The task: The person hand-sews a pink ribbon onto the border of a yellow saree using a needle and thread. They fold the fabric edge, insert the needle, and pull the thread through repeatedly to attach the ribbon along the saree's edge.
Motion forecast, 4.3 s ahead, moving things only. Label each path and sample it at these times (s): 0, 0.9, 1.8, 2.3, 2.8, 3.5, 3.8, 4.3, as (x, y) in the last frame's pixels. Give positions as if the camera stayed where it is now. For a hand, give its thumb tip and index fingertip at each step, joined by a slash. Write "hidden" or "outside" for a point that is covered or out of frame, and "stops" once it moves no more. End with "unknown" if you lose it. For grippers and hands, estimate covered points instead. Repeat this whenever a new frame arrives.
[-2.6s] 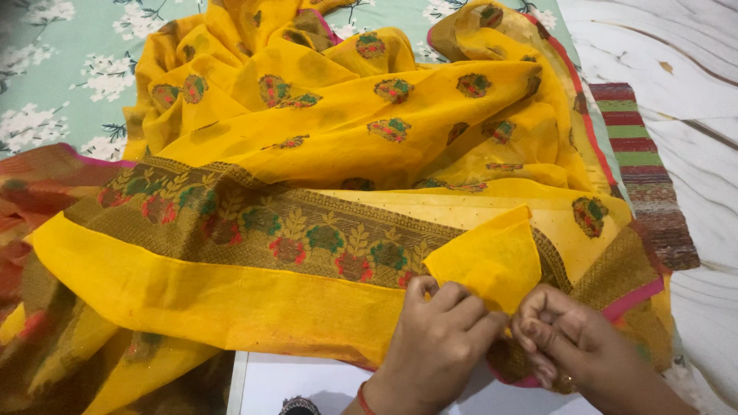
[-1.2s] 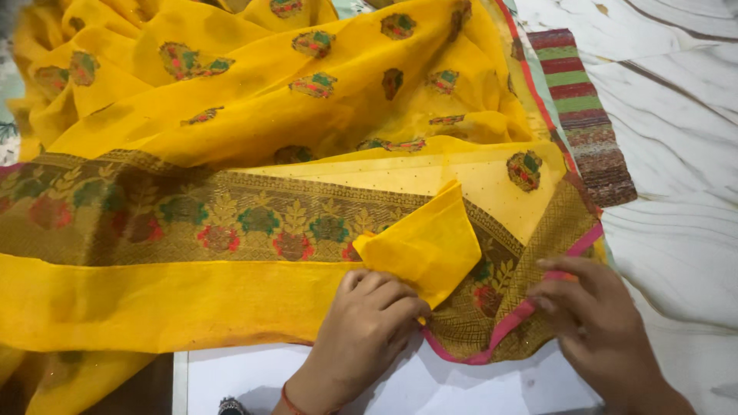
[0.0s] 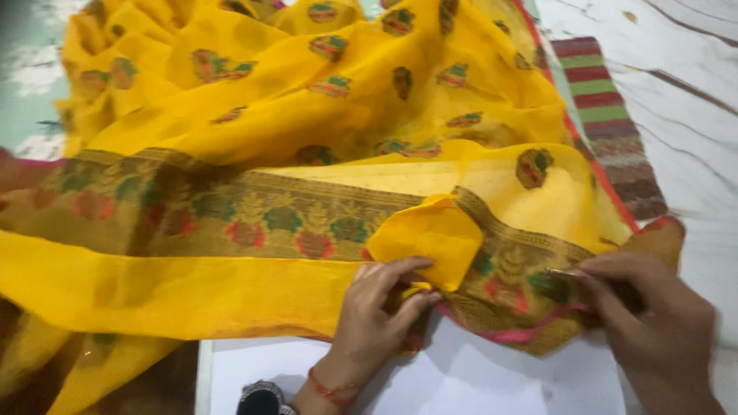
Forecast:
yellow saree with pink-edged border: (302, 184) (283, 197) (282, 197) (285, 199) (286, 195) (284, 196) (288, 199) (279, 205)
plain yellow fabric strip: (225, 297) (208, 311) (210, 310) (211, 310) (213, 306) (212, 308) (217, 310) (205, 320)
left hand: (435, 299)/(425, 264) (445, 291)/(434, 238) (460, 328)/(463, 311) (419, 321)/(415, 314) (428, 310)/(431, 300) (431, 340)/(434, 325) (418, 346)/(417, 346) (421, 344)/(435, 325)
right hand: (585, 280)/(590, 270) (491, 326)/(510, 281) (519, 300)/(507, 309) (519, 290)/(524, 288) (534, 258)/(544, 204) (484, 311)/(487, 323) (464, 335)/(478, 341) (515, 292)/(513, 296)

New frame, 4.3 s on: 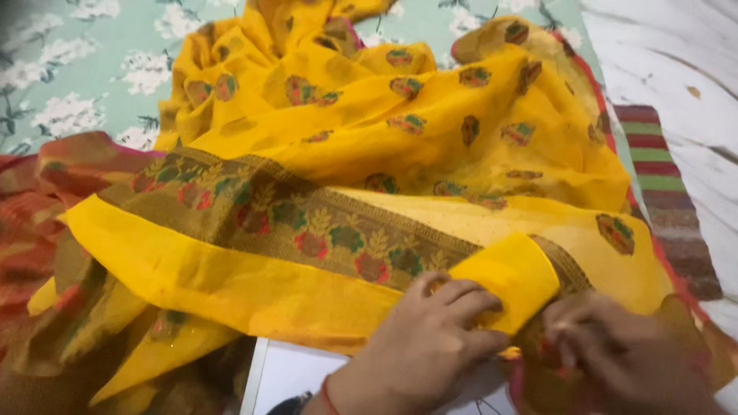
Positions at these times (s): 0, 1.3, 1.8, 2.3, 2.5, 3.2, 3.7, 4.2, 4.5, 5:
yellow saree with pink-edged border: (366, 206) (370, 197) (370, 197) (370, 200) (369, 199) (370, 198) (380, 191) (395, 209) (402, 211) (400, 191)
plain yellow fabric strip: (288, 297) (294, 285) (295, 286) (295, 290) (294, 289) (293, 286) (301, 282) (304, 298) (310, 287) (312, 259)
left hand: (484, 355)/(501, 339) (487, 335)/(507, 311) (539, 390)/(518, 350) (531, 349)/(517, 351) (530, 371)/(512, 370) (495, 322)/(483, 294) (510, 320)/(509, 300) (513, 302)/(509, 280) (511, 255)/(500, 249) (489, 224)/(487, 221)
right hand: (569, 327)/(567, 330) (574, 326)/(568, 271) (538, 314)/(533, 300) (531, 303)/(532, 301) (538, 276)/(538, 272) (596, 359)/(604, 337) (571, 340)/(557, 299) (584, 311)/(579, 311) (585, 278)/(583, 288) (568, 262)/(579, 272)

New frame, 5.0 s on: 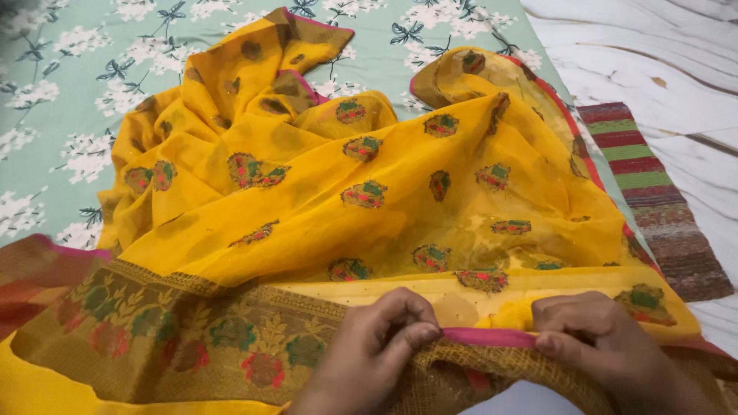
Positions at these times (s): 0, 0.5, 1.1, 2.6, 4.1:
yellow saree with pink-edged border: (332, 288) (325, 279) (315, 286) (309, 286) (302, 291)
plain yellow fabric strip: (225, 408) (222, 407) outside outside outside
left hand: (431, 328)/(429, 321) (523, 392)/(489, 367) outside outside outside
right hand: (534, 347)/(550, 353) (550, 379)/(531, 354) (622, 370)/(635, 341) (578, 410)/(573, 400) outside

